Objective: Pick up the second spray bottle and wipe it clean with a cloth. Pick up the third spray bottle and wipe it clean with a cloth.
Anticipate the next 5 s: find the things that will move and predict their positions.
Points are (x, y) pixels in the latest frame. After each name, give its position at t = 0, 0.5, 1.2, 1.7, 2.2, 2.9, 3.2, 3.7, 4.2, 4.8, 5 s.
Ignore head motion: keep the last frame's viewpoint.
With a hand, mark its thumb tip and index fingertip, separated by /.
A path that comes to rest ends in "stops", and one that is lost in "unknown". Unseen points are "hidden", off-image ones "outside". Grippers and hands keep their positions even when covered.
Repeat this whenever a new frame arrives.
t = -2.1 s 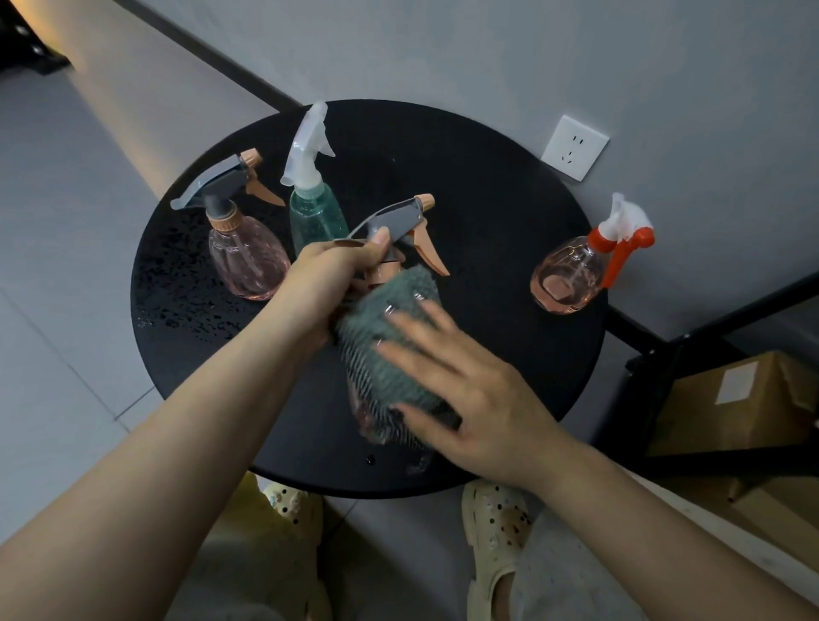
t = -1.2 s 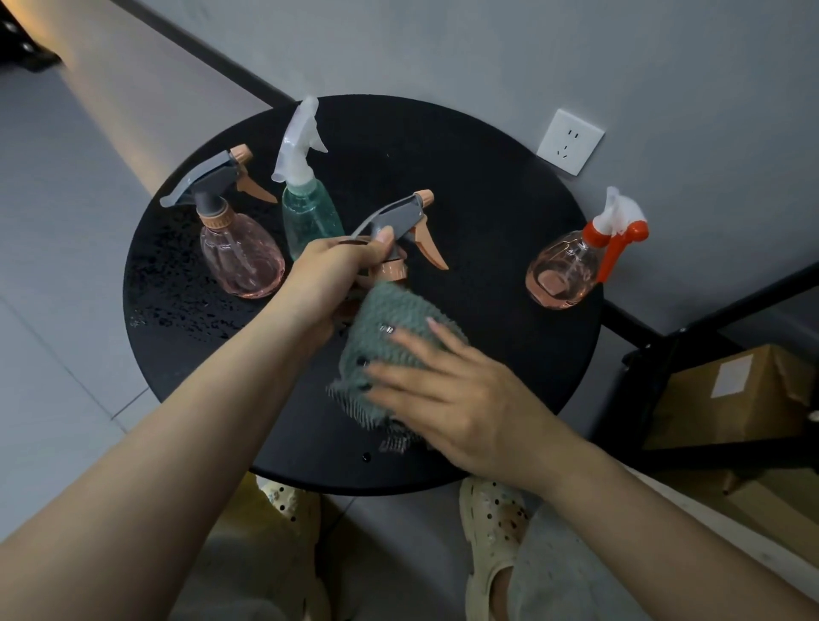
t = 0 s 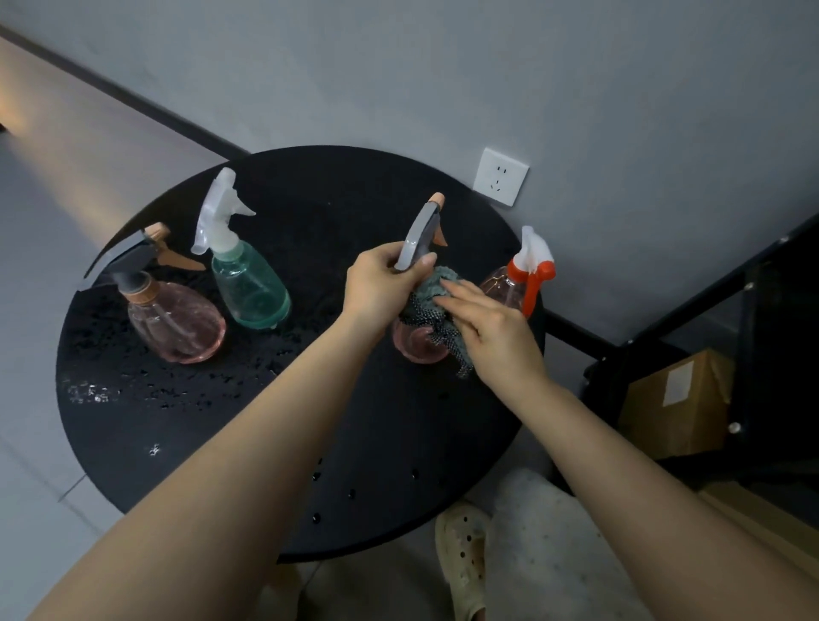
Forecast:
pink spray bottle with grey and peach trigger: (420, 301) (447, 290) stops
green spray bottle with white trigger: (241, 271) (241, 271) (241, 271) (245, 271) (269, 314) (307, 403) (288, 392) (297, 419) (281, 398) (279, 415) (266, 388)
grey-green cleaning cloth: (435, 311) (466, 315) (347, 329) (309, 326) (350, 310) (282, 402) (258, 471) (275, 421) (256, 468) (239, 430) (224, 446)
left hand: (430, 251)/(428, 256) (467, 264)/(463, 247) (240, 273)/(213, 274) (228, 230)/(220, 223) (235, 231)/(238, 243) (296, 300)/(296, 328) (253, 297)/(241, 328) (278, 310)/(278, 335) (254, 300)/(262, 321) (256, 306)/(254, 331) (233, 295)/(243, 321)
right hand: (460, 323)/(441, 297) (477, 315)/(466, 290) (370, 327)/(354, 309) (329, 320)/(312, 305) (370, 298)/(349, 276) (278, 420)/(254, 360) (263, 533)/(233, 508) (280, 412)/(259, 353) (250, 530)/(225, 501) (234, 462)/(205, 385) (238, 526)/(201, 481)

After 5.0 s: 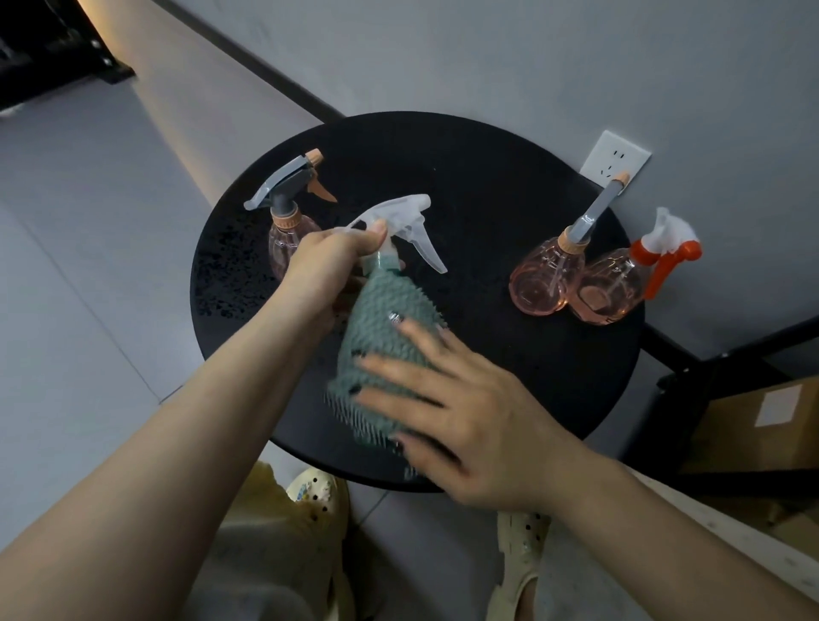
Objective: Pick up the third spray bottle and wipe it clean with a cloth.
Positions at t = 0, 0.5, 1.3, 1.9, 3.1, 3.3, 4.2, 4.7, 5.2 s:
green spray bottle with white trigger: (390, 323) (419, 349) (428, 348) (413, 326) (423, 336) (410, 321) (414, 327) (438, 345) (414, 324)
grey-green cleaning cloth: (383, 356) (423, 318) (431, 314) (409, 339) (418, 316) (402, 356) (407, 358) (438, 321) (411, 366)
left hand: (389, 227)/(391, 254) (420, 246)/(419, 266) (430, 244)/(435, 266) (414, 230)/(420, 256) (425, 235)/(427, 260) (408, 223)/(416, 244) (421, 225)/(422, 251) (441, 241)/(444, 265) (411, 226)/(419, 253)
right hand: (393, 426)/(359, 383) (430, 336)/(419, 271) (436, 339)/(435, 269) (417, 379)/(396, 323) (427, 348)/(422, 278) (407, 409)/(378, 367) (400, 425)/(377, 379) (448, 343)/(447, 267) (410, 408)/(392, 367)

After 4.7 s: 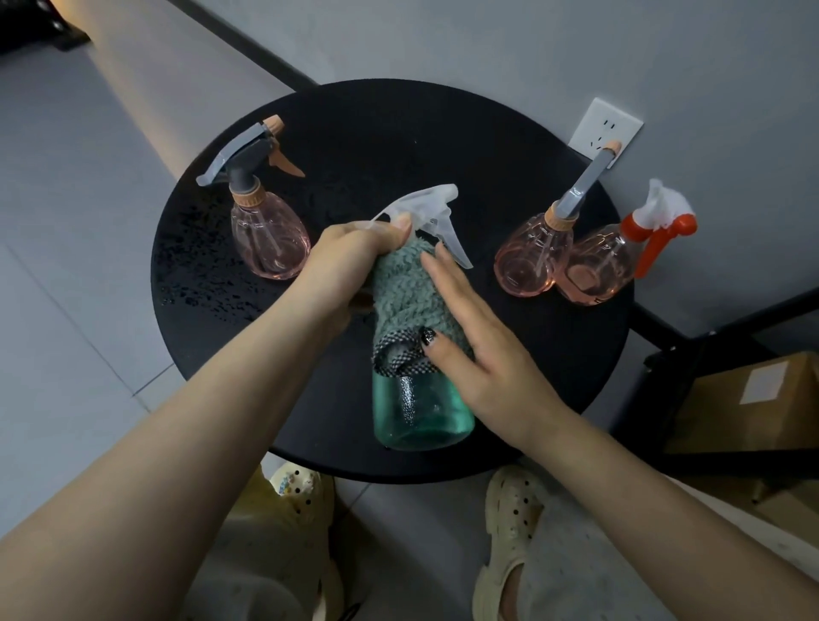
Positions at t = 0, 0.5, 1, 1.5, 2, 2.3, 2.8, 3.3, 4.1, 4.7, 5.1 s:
green spray bottle with white trigger: (415, 333) (388, 311) (395, 315) (393, 317) (405, 312) (404, 318) (386, 292) (405, 304) (404, 324) (419, 325) (397, 309)
grey-green cleaning cloth: (411, 307) (383, 357) (395, 328) (400, 321) (438, 311) (444, 311) (384, 350) (412, 308) (410, 322) (416, 314) (397, 338)
left hand: (416, 219)/(420, 245) (382, 201)/(391, 232) (391, 202)/(391, 230) (399, 200)/(397, 230) (398, 198)/(416, 224) (424, 225)/(410, 243) (385, 190)/(394, 198) (417, 186)/(416, 234) (423, 208)/(417, 259) (433, 213)/(420, 256) (407, 191)/(398, 238)
right hand: (423, 332)/(420, 247) (382, 404)/(363, 359) (411, 359)/(392, 284) (426, 349)/(402, 280) (427, 356)/(426, 275) (425, 351)/(428, 265) (414, 405)/(380, 358) (416, 364)/(408, 272) (414, 351)/(405, 267) (422, 343)/(402, 264) (394, 400)/(369, 342)

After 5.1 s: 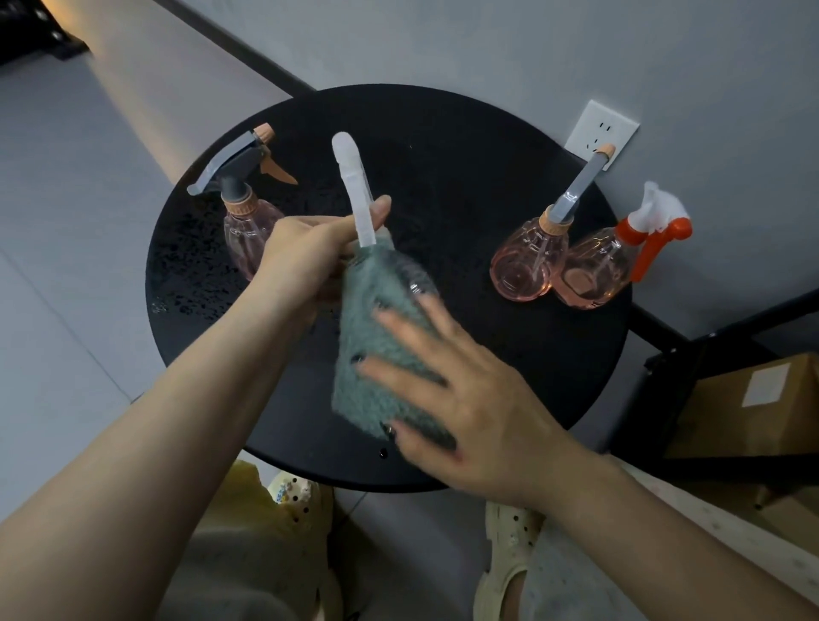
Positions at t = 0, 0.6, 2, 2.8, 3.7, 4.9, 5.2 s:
green spray bottle with white trigger: (388, 318) (412, 329) (392, 329) (389, 319) (393, 308) (442, 294) (408, 294)
grey-green cleaning cloth: (388, 348) (426, 316) (389, 361) (389, 348) (395, 341) (451, 300) (413, 326)
left hand: (397, 199)/(388, 247) (414, 215)/(403, 256) (412, 212)/(397, 255) (397, 202)/(395, 249) (398, 192)/(406, 228) (444, 238)/(458, 243) (403, 202)/(408, 228)
right hand: (384, 411)/(359, 352) (428, 318)/(439, 249) (386, 427)/(360, 391) (390, 420)/(364, 379) (395, 410)/(372, 362) (414, 361)/(473, 247) (406, 383)/(421, 270)

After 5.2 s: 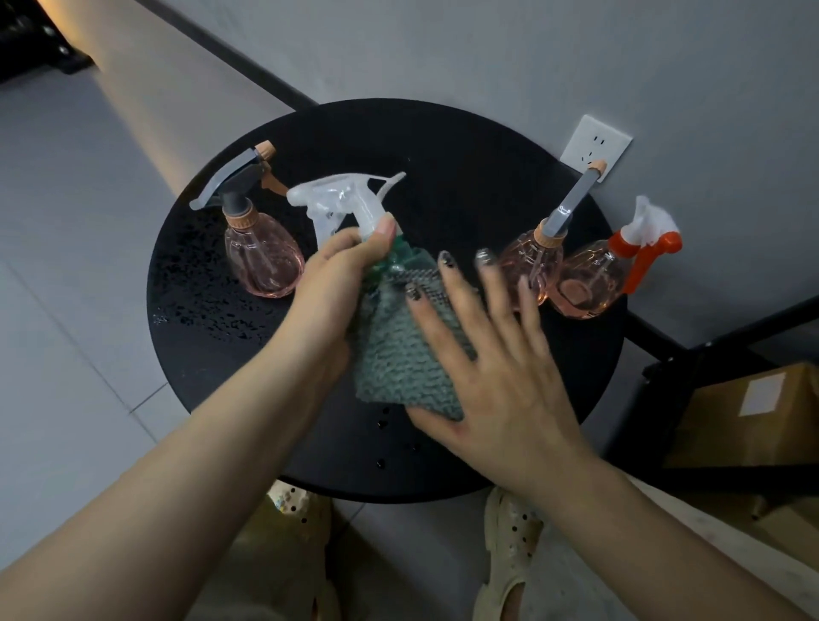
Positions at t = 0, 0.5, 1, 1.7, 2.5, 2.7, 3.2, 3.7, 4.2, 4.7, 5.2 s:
green spray bottle with white trigger: (404, 307) (408, 327) (405, 330) (401, 339) (402, 341) (405, 342) (416, 343) (397, 316) (424, 315) (465, 324) (479, 309)
grey-green cleaning cloth: (409, 339) (409, 362) (406, 369) (409, 358) (414, 354) (405, 371) (420, 346) (400, 349) (431, 312) (473, 321) (515, 316)
left hand: (400, 218)/(404, 243) (414, 239)/(425, 268) (418, 246)/(420, 273) (427, 254)/(433, 281) (431, 253)/(440, 279) (431, 257)/(450, 290) (441, 244)/(441, 274) (414, 222)/(401, 241) (441, 224)/(439, 249) (476, 216)/(472, 259) (486, 217)/(493, 242)
right hand: (402, 395)/(417, 284) (411, 386)/(401, 306) (388, 433)/(363, 370) (400, 399)/(380, 335) (409, 390)/(393, 319) (385, 445)/(361, 388) (415, 373)/(408, 294) (396, 423)/(371, 376) (431, 360)/(441, 261) (476, 357)/(463, 284) (523, 347)/(528, 282)

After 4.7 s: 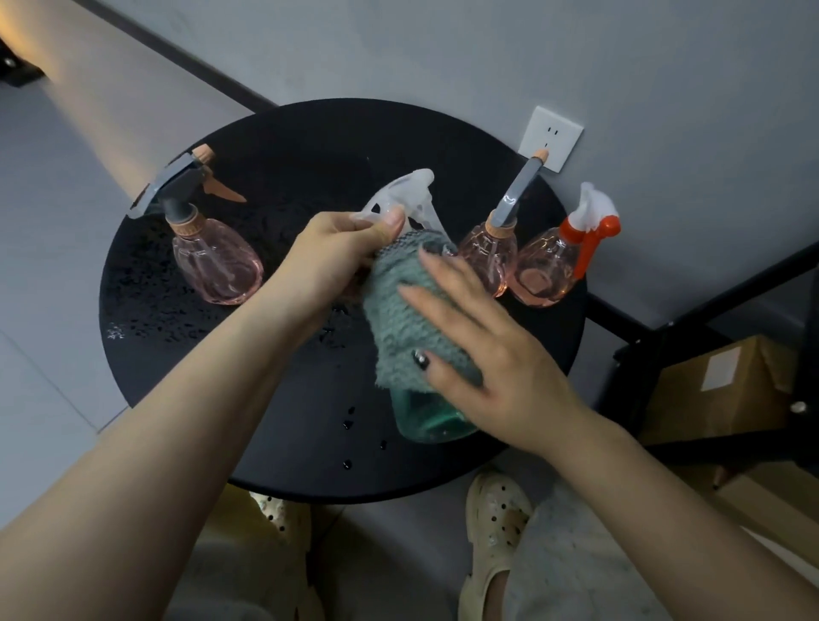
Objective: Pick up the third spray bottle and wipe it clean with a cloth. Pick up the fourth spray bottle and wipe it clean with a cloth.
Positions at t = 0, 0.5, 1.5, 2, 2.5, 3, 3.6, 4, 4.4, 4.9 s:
green spray bottle with white trigger: (417, 318) (434, 303) (520, 315) (523, 303) stops
pink spray bottle with grey and peach trigger: (205, 245) (205, 245) (205, 245) (205, 245) (205, 245) (223, 252) (303, 353) (299, 347) (323, 366) (309, 369)
grey-green cleaning cloth: (413, 314) (463, 306) (555, 342) (449, 348) (286, 317) (312, 300) (300, 326) (292, 411) (306, 406) (302, 429)
left hand: (413, 209)/(413, 252) (426, 210)/(437, 234) (561, 294)/(562, 264) (395, 284)/(390, 258) (179, 213)/(126, 188) (218, 196)/(204, 189) (286, 237)/(284, 258) (284, 244)/(277, 272) (315, 266)/(304, 296) (307, 272)/(301, 295)
right hand: (417, 349)/(402, 277) (472, 337)/(473, 272) (564, 321)/(553, 297) (463, 327)/(448, 313) (290, 293)/(278, 271) (316, 275)/(299, 262) (321, 333)/(284, 288) (311, 482)/(271, 443) (325, 434)/(295, 372) (321, 489)/(279, 467)

